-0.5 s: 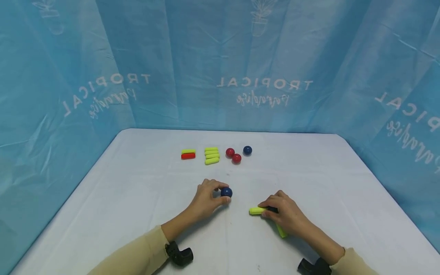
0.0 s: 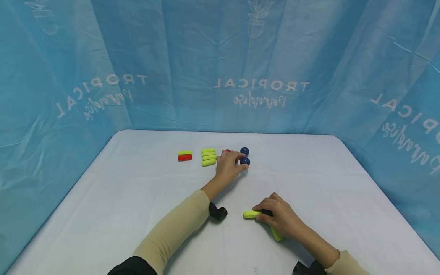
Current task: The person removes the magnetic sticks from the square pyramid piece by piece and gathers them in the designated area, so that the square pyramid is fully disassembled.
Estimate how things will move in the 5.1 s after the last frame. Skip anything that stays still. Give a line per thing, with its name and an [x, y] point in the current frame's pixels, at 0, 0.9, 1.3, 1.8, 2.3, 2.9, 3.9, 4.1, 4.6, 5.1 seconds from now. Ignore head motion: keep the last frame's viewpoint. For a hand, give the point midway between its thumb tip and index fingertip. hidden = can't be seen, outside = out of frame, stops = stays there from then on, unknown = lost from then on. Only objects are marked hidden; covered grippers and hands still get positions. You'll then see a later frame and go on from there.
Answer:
yellow magnetic stick: [252, 215] [250, 214] [250, 214] [250, 214] [250, 213] [248, 212] [184, 161] stops
left hand: [242, 161] [239, 157] [240, 157] [239, 180] [243, 213] [242, 212] [179, 160] stops
right hand: [249, 213] [251, 211] [256, 211] stops

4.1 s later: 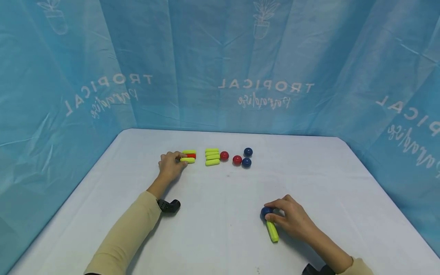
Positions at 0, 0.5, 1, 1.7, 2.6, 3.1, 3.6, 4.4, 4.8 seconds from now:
yellow magnetic stick: [272, 231] [272, 231] [271, 232] [252, 215] [252, 214] [213, 186] [188, 164] stops
left hand: [182, 159] [182, 159] [182, 159] [222, 188] [246, 212] [208, 187] [183, 163] [199, 189] [212, 234]

